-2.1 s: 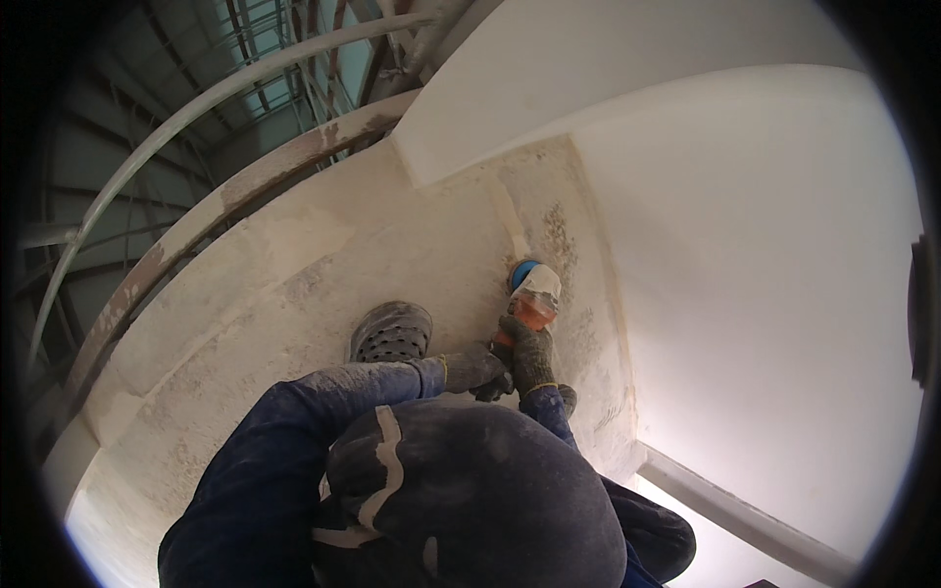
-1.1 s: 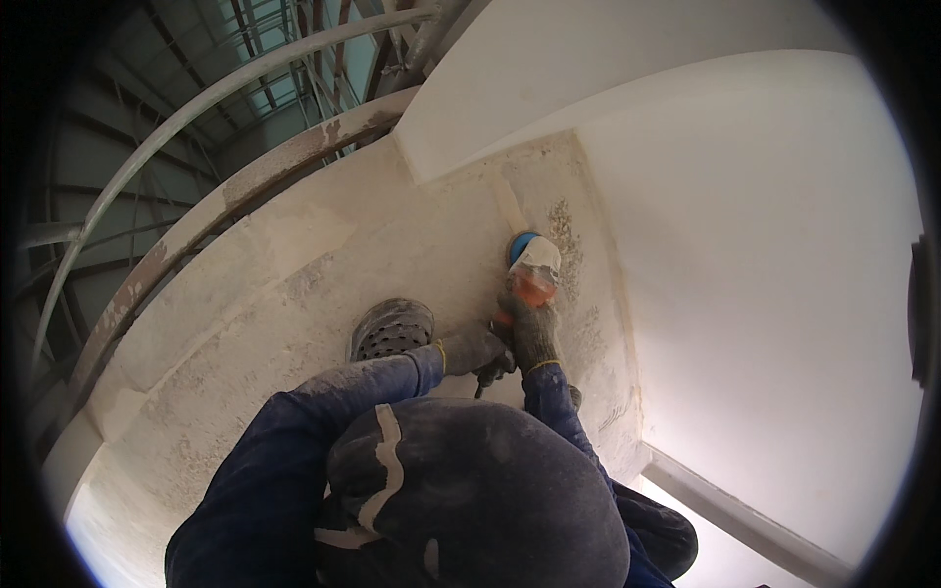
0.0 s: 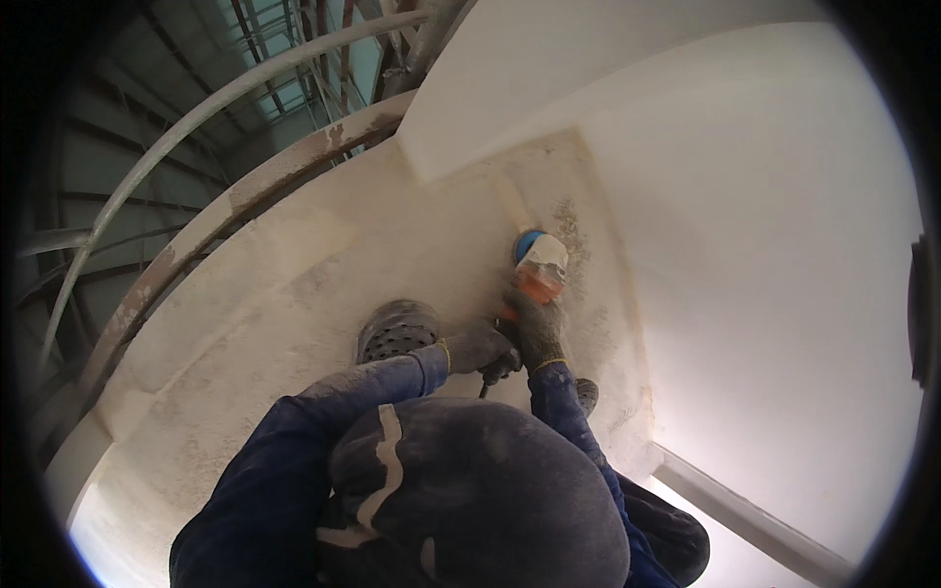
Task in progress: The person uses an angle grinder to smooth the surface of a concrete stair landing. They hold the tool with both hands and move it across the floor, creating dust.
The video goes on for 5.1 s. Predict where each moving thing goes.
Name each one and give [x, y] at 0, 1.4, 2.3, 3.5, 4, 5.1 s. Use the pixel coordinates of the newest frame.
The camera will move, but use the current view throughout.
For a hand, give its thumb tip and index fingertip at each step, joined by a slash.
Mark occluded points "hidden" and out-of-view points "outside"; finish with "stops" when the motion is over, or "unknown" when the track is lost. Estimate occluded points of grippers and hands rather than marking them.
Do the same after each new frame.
orange angle grinder with blue disc: [538, 284] [540, 285] [538, 257] [535, 265] [540, 293] [547, 309]
left hand: [518, 354]/[514, 360] [520, 362]/[512, 363] [521, 336]/[515, 335] [519, 346]/[515, 345] [517, 375]/[511, 370] [518, 383]/[511, 376]
right hand: [511, 292]/[516, 289] [518, 290]/[519, 291] [514, 267]/[516, 268] [510, 276]/[513, 274] [516, 298]/[517, 296] [522, 312]/[526, 304]

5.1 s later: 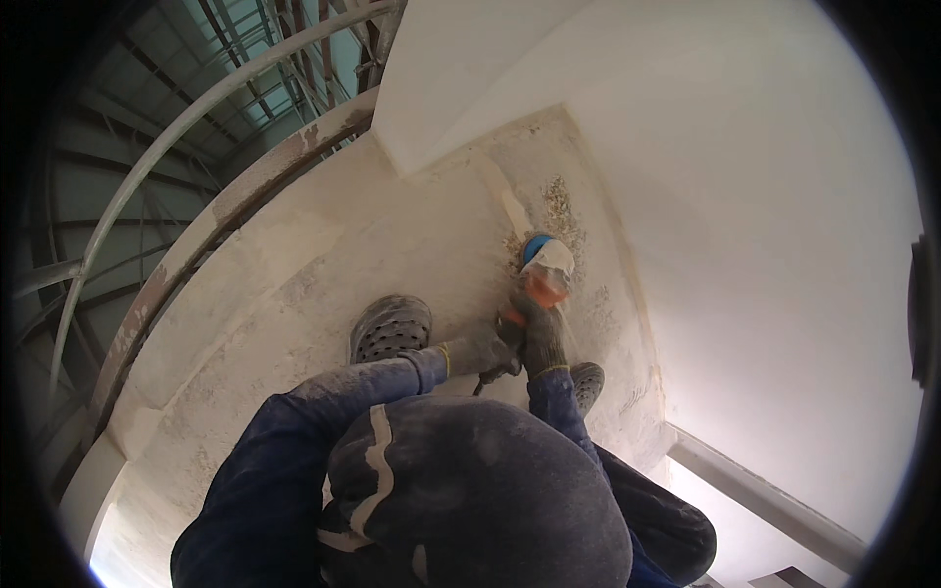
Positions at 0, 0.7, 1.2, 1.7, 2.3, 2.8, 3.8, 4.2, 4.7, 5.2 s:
orange angle grinder with blue disc: [544, 288] [540, 263] [540, 265] [525, 238] [539, 278] [518, 258] [528, 272] [520, 260] [520, 259] [530, 279]
left hand: [518, 366]/[511, 359] [517, 347]/[512, 342] [516, 344]/[510, 341] [516, 324]/[509, 319] [521, 360]/[508, 360] [511, 346]/[503, 343] [518, 358]/[509, 359] [515, 348]/[507, 340] [516, 348]/[508, 342] [517, 365]/[511, 362]
right hand: [518, 293]/[522, 285] [513, 268]/[514, 265] [513, 269]/[517, 266] [501, 251]/[505, 250] [512, 286]/[517, 282] [492, 273]/[497, 269] [503, 285]/[507, 280] [494, 276]/[500, 270] [494, 276]/[500, 270] [504, 290]/[508, 287]

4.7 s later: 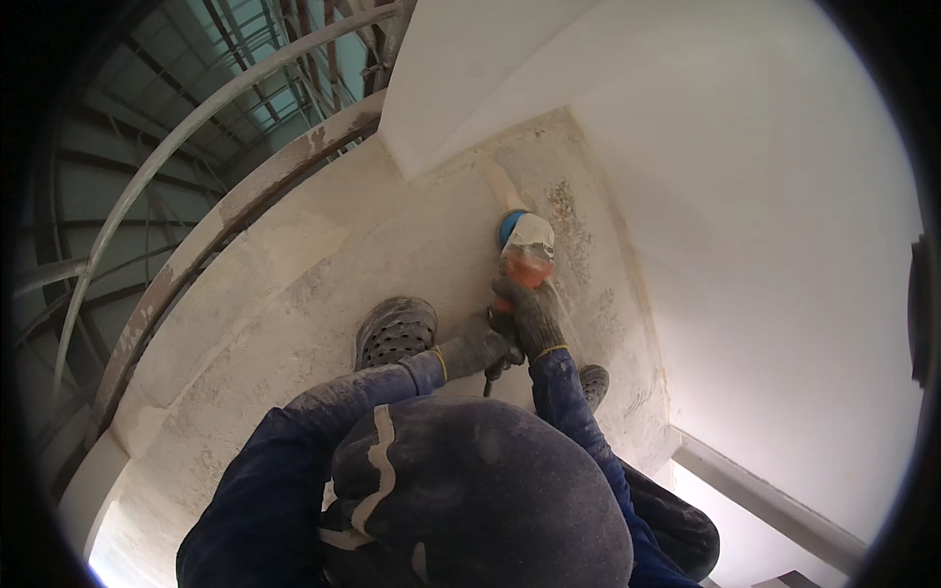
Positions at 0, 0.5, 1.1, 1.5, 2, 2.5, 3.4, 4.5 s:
orange angle grinder with blue disc: [525, 266] [534, 286] [534, 275] [538, 273] [536, 260] [538, 257] [549, 294] [547, 272]
left hand: [521, 355]/[513, 349] [522, 372]/[515, 368] [523, 357]/[517, 358] [523, 361]/[517, 354] [525, 340]/[522, 341] [529, 325]/[525, 336] [525, 376]/[520, 369] [530, 354]/[520, 347]
right hand: [499, 282]/[504, 277] [509, 297]/[512, 294] [509, 286]/[514, 280] [511, 283]/[515, 280] [512, 269]/[514, 270] [514, 266]/[518, 265] [523, 303]/[524, 301] [520, 281]/[522, 275]

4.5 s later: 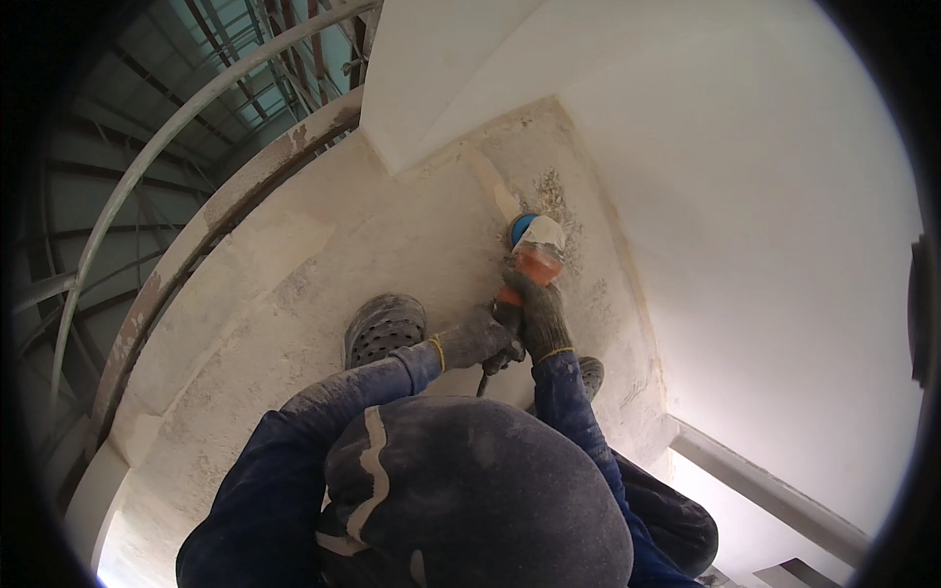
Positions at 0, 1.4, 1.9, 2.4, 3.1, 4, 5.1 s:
orange angle grinder with blue disc: [538, 265] [541, 260] [524, 235] [524, 235] [584, 283] [534, 264] [522, 257]
left hand: [523, 348]/[513, 342] [524, 344]/[515, 339] [518, 318]/[509, 319] [515, 320]/[514, 317] [509, 366]/[501, 332] [505, 325]/[498, 336] [512, 338]/[504, 341]
right hand: [511, 274]/[513, 268] [516, 268]/[517, 263] [502, 246]/[501, 247] [499, 246]/[501, 245] [553, 287]/[548, 278] [510, 269]/[510, 261] [495, 270]/[502, 261]

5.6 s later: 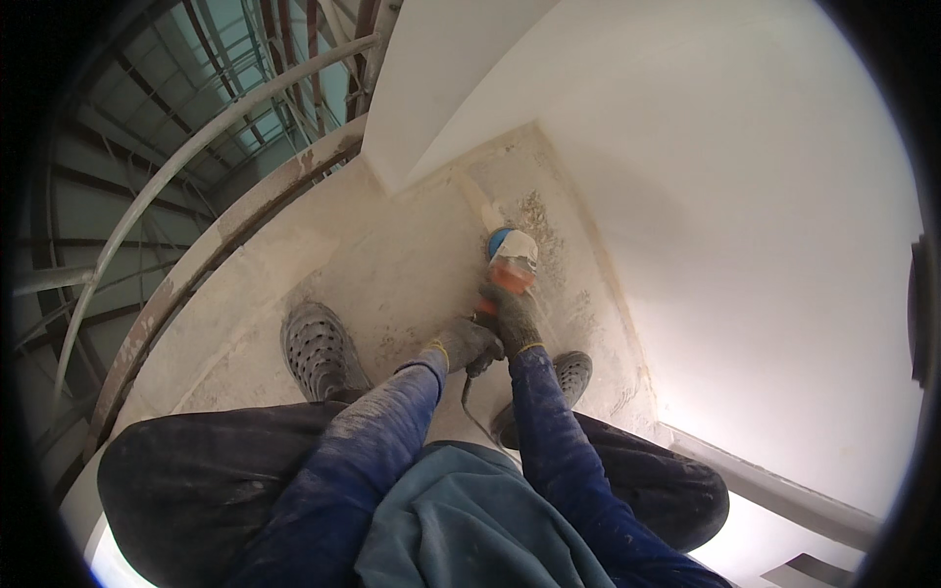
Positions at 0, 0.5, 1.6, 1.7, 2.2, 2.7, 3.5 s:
orange angle grinder with blue disc: [510, 276] [514, 279] [516, 277] [518, 280] [509, 284] [626, 265] [516, 282]
left hand: [501, 348]/[497, 352] [505, 348]/[501, 356] [511, 355]/[506, 357] [514, 355]/[508, 358] [513, 358]/[509, 364] [609, 368]/[599, 363] [489, 346]/[485, 341]
right hand: [485, 287]/[490, 281] [489, 287]/[494, 282] [493, 289]/[500, 280] [495, 290]/[501, 285] [489, 300]/[496, 293] [600, 274]/[597, 269] [497, 295]/[500, 289]

